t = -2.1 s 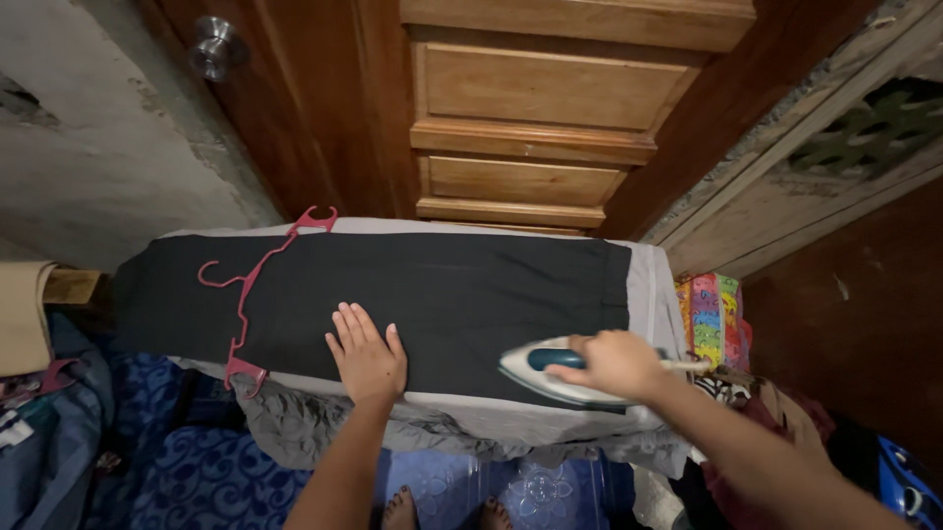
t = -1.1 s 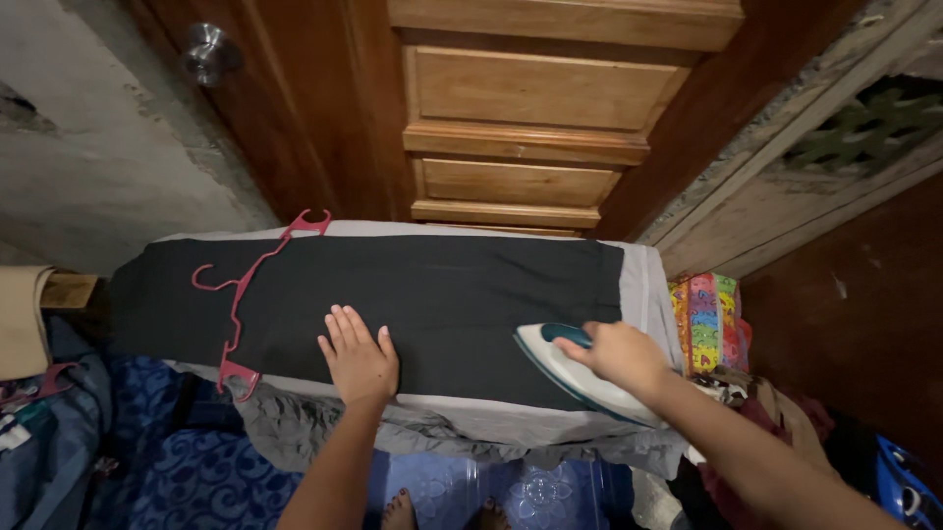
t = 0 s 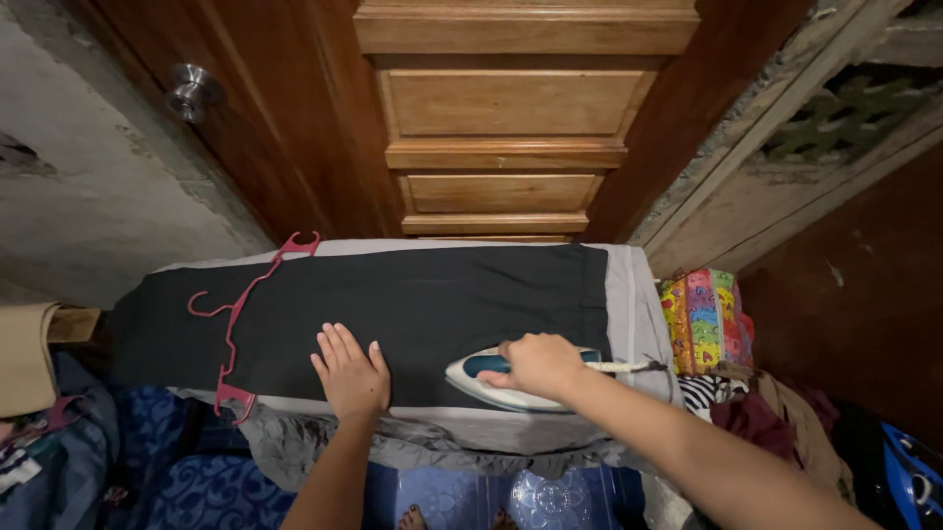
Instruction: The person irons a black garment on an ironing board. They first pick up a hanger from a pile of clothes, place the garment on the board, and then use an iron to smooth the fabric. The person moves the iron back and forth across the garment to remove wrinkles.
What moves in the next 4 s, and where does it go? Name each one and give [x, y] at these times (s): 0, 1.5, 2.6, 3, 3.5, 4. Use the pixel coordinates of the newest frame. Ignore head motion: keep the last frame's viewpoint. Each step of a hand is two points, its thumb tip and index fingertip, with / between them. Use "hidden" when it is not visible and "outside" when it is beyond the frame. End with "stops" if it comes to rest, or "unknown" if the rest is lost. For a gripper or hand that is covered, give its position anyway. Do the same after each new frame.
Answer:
white and teal clothes iron: [516, 378] [552, 379] [491, 376] [561, 382] [564, 392] [492, 408]
right hand: [480, 382]/[508, 362] [516, 370]/[547, 360] [445, 368]/[478, 358] [524, 365]/[554, 356] [535, 397]/[560, 375] [454, 419]/[483, 394]

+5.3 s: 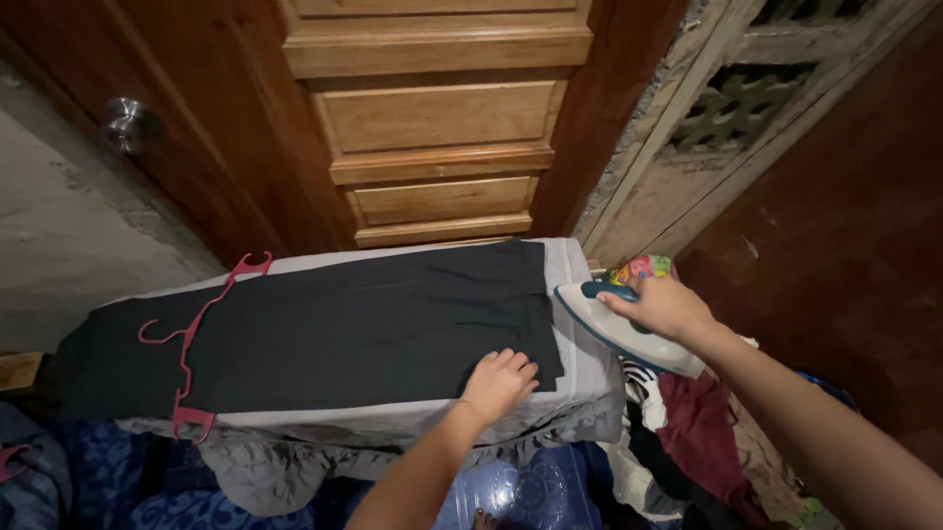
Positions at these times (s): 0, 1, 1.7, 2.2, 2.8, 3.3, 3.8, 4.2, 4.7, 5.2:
white and teal clothes iron: [628, 324] [619, 323] [530, 190] [433, 211] [552, 189] [589, 207] [594, 212] [597, 215] [561, 205] [420, 228]
left hand: [535, 386]/[533, 372] [543, 389]/[546, 377] [406, 313]/[387, 278] [415, 322]/[400, 278] [440, 243]/[433, 241] [457, 242]/[451, 239] [472, 239]/[471, 210] [569, 292]/[533, 275] [505, 280]/[502, 261] [346, 302]/[324, 284]
right hand: [602, 299]/[631, 294] [597, 300]/[631, 307] [522, 198]/[536, 176] [418, 206]/[446, 207] [541, 177]/[566, 178] [577, 196]/[605, 203] [581, 201]/[611, 208] [584, 205]/[609, 208] [550, 200]/[576, 200] [405, 234]/[427, 220]

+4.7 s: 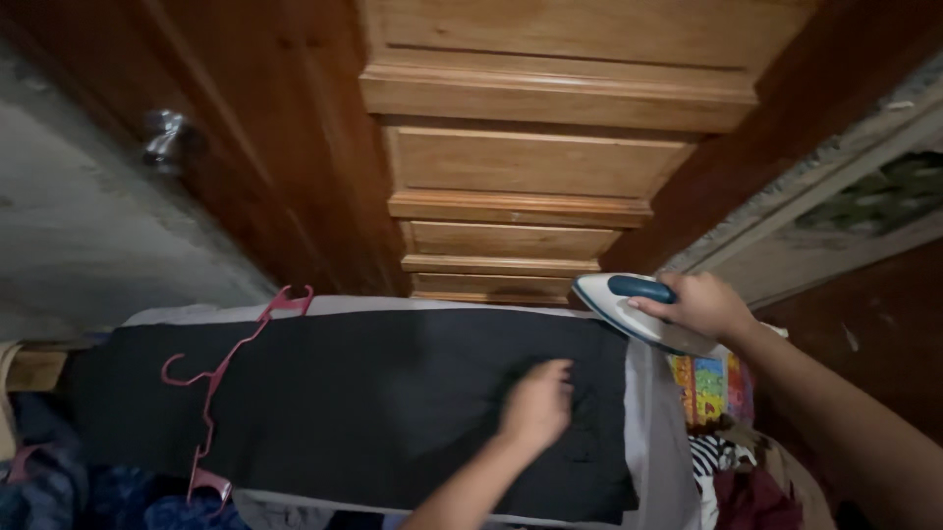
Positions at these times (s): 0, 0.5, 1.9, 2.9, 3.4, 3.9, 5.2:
white and teal clothes iron: [645, 311] [475, 315] [470, 380] [422, 402] [500, 400] [423, 352] [403, 331]
left hand: [563, 389]/[561, 362] [377, 385]/[356, 358] [300, 366]/[293, 337] [310, 375]/[299, 344] [311, 375]/[299, 343] [348, 343]/[336, 312] [338, 340]/[306, 306]
right hand: [634, 305]/[664, 306] [458, 325]/[484, 303] [442, 389]/[476, 367] [393, 412]/[427, 387] [475, 403]/[507, 383] [386, 345]/[427, 333] [367, 324]/[408, 314]

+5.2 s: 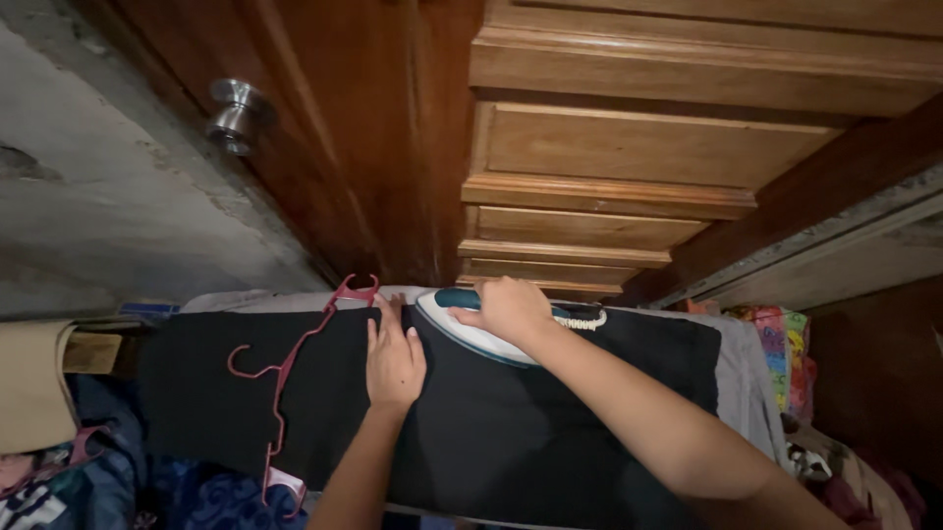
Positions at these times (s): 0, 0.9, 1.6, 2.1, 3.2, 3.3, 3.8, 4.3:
white and teal clothes iron: [483, 324] [677, 270] [588, 356] [601, 342] [589, 335] [606, 339] [616, 342] [579, 333]
left hand: [411, 330]/[379, 293] [476, 312]/[470, 306] [510, 302]/[501, 300] [505, 309]/[496, 301] [502, 302]/[488, 299] [501, 302]/[488, 300] [503, 306]/[494, 303] [470, 328]/[483, 306]
right hand: [448, 317]/[486, 305] [658, 268]/[696, 258] [566, 372]/[586, 346] [576, 352]/[603, 327] [562, 344]/[590, 322] [580, 346]/[610, 328] [594, 351]/[618, 326] [549, 339]/[576, 320]

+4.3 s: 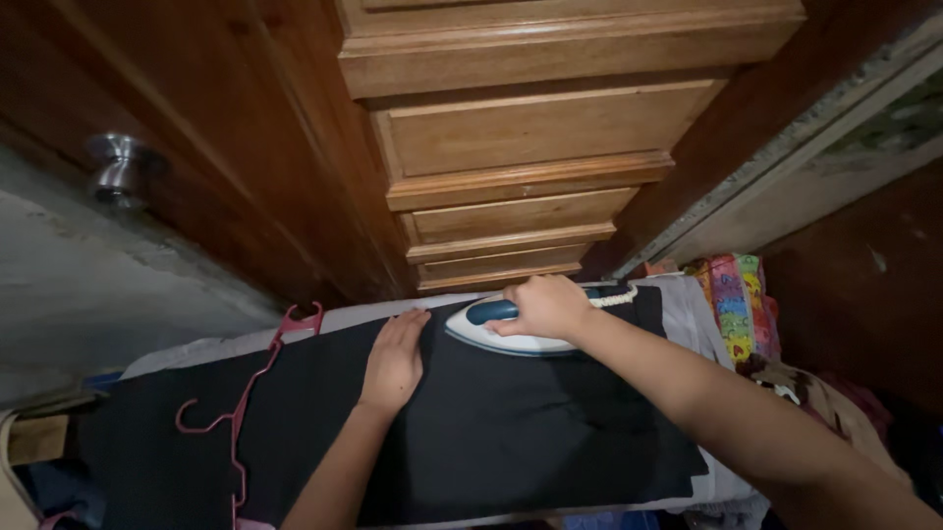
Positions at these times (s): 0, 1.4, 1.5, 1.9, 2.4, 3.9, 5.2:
white and teal clothes iron: [519, 322] [555, 320] [544, 322] [490, 328] [559, 320] [538, 372] [687, 337]
left hand: [416, 340]/[425, 316] [410, 355]/[402, 315] [411, 354]/[404, 314] [412, 354]/[394, 309] [411, 355]/[402, 313] [354, 389]/[339, 354] [454, 381]/[450, 331]
right hand: [489, 334]/[516, 310] [525, 317]/[554, 301] [516, 324]/[543, 300] [456, 333]/[485, 307] [529, 321]/[555, 297] [517, 383]/[538, 350] [662, 331]/[684, 312]

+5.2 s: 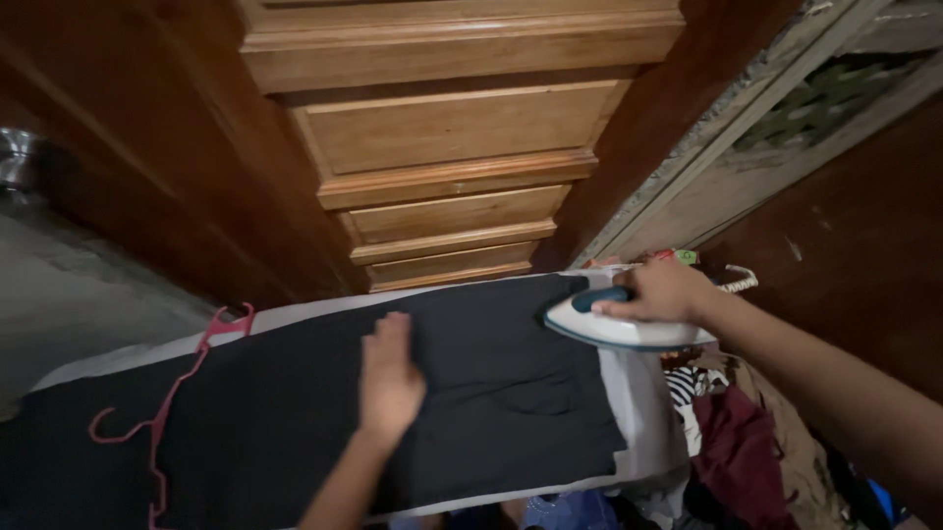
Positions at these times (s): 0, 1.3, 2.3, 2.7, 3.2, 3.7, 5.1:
white and teal clothes iron: [622, 318] [587, 318] [602, 313] [567, 310] [640, 321] [614, 353] [580, 357]
left hand: [403, 365]/[400, 317] [552, 372]/[484, 306] [555, 366]/[478, 306] [540, 350]/[462, 300] [393, 372]/[350, 344] [415, 374]/[373, 341] [413, 371]/[370, 338]
right hand: [597, 312]/[621, 296] [557, 316]/[586, 299] [573, 304]/[603, 289] [532, 306]/[561, 292] [616, 325]/[639, 299] [592, 369]/[605, 334] [555, 366]/[574, 341]

